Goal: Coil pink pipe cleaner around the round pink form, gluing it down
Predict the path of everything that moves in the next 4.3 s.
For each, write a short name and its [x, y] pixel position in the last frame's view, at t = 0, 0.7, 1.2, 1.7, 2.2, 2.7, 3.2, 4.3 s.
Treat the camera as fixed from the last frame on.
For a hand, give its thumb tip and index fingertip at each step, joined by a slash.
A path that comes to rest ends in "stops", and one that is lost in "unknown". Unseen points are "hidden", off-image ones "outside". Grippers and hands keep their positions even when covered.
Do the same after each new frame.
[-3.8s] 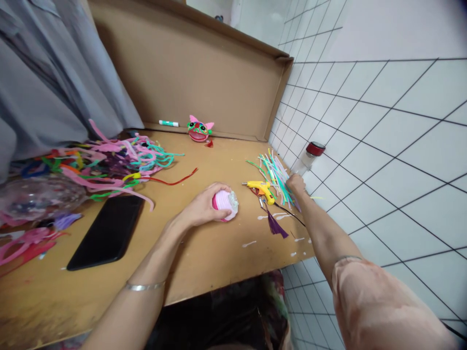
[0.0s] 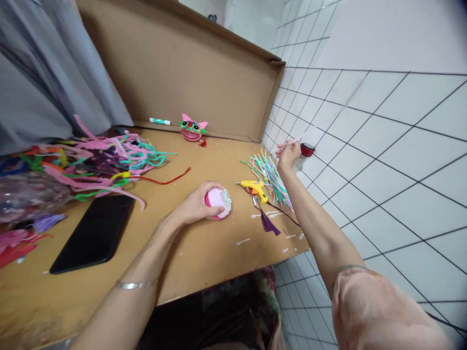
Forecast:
pink pipe cleaner: [283, 147] [249, 159] [267, 222] [257, 233] [243, 255] stops
yellow hot glue gun: [255, 189] [255, 189] [255, 189] [255, 189] [253, 186] [259, 172] [253, 176] [245, 182]
right hand: [288, 143]/[281, 142] [234, 195]/[234, 198] [240, 194]/[236, 194] [233, 198]/[229, 197] [249, 189]/[260, 188] [257, 177]/[260, 179] [248, 185]/[254, 183] [250, 190]/[251, 188]

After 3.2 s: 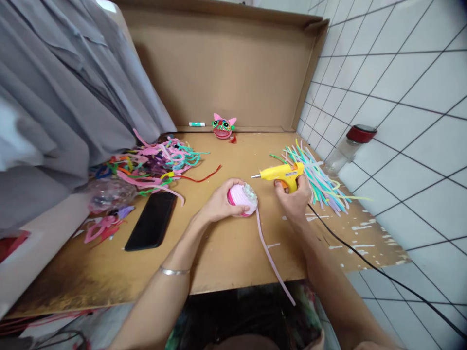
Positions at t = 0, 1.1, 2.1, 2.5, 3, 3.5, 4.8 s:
yellow hot glue gun: [283, 174] [275, 180] [275, 181] [275, 181] [275, 181] [276, 181] [295, 176]
right hand: [278, 184]/[286, 182] [280, 190]/[282, 187] [281, 190]/[282, 188] [282, 190]/[283, 188] [281, 189]/[281, 186] [281, 189]/[282, 188] [288, 182]/[301, 183]

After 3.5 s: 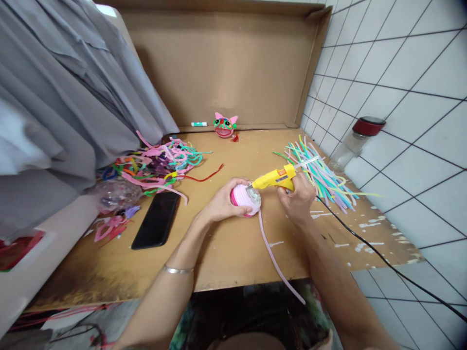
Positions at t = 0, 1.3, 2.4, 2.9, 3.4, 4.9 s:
pink pipe cleaner: [275, 262] [275, 262] [275, 262] [269, 257] [288, 275] [281, 280]
yellow hot glue gun: [277, 178] [298, 173] [301, 183] stops
left hand: [251, 212]/[248, 187] [250, 211]/[247, 187] [244, 203]/[240, 182] [244, 203]/[239, 181] [247, 206]/[243, 185] [251, 210]/[250, 189]
right hand: [284, 186]/[284, 185] [291, 179]/[305, 179] [258, 210]/[254, 211] [259, 210]/[255, 210] [265, 220]/[257, 209] [258, 223]/[249, 213]

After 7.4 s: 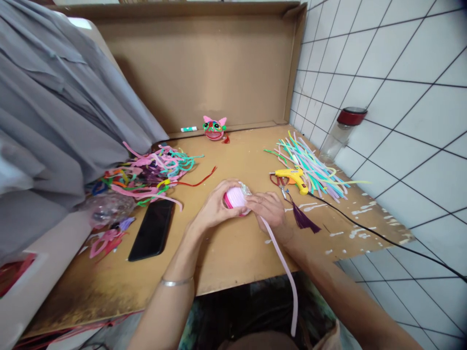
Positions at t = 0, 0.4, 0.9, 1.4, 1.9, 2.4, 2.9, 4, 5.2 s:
left hand: [247, 210]/[242, 189] [247, 210]/[242, 190] [246, 211]/[242, 190] [238, 199]/[240, 191] [237, 195]/[240, 193] stops

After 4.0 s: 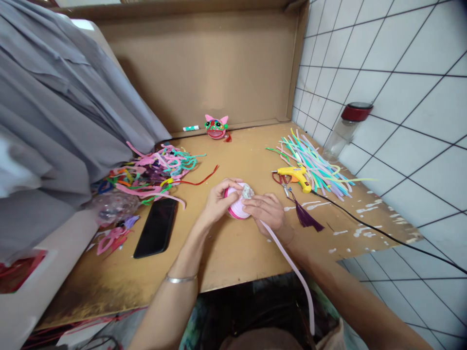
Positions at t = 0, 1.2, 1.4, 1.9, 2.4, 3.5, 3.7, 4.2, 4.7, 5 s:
pink pipe cleaner: [293, 264] [292, 263] [292, 262] [292, 262] [292, 263] [291, 260] [291, 259] [293, 260] [290, 265] [263, 270]
left hand: [239, 194]/[241, 191] [238, 193]/[238, 191] [238, 193]/[236, 191] [237, 191]/[236, 190] [237, 190]/[237, 190] [235, 191]/[241, 190] [237, 190]/[243, 190] [239, 200]/[246, 190] [252, 222]/[245, 188] [248, 212]/[246, 187]
right hand: [253, 210]/[241, 212] [252, 210]/[241, 212] [252, 210]/[241, 212] [252, 209]/[242, 212] [253, 210]/[242, 212] [254, 207]/[244, 208] [254, 207]/[244, 208] [255, 206]/[244, 206] [251, 207]/[242, 202] [248, 205]/[240, 201]

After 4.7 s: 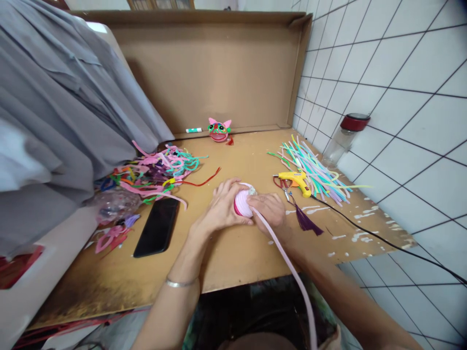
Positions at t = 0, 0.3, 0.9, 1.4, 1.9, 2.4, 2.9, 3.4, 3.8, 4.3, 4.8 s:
pink pipe cleaner: [292, 267] [265, 271] [240, 267] [225, 268] [190, 266] [185, 268] [180, 265] [183, 269] [185, 265] [185, 270] [187, 270]
yellow hot glue gun: [296, 181] [296, 181] [291, 176] [296, 170] [271, 173] stops
left hand: [254, 224]/[248, 190] [250, 214]/[250, 190] [246, 207]/[236, 182] [245, 208]/[237, 184] [244, 209]/[239, 185] [245, 211]/[243, 186] stops
right hand: [254, 209]/[246, 204] [251, 207]/[243, 203] [288, 180]/[301, 178] [294, 177]/[304, 173] [274, 184]/[279, 173] [271, 185]/[275, 176] stops

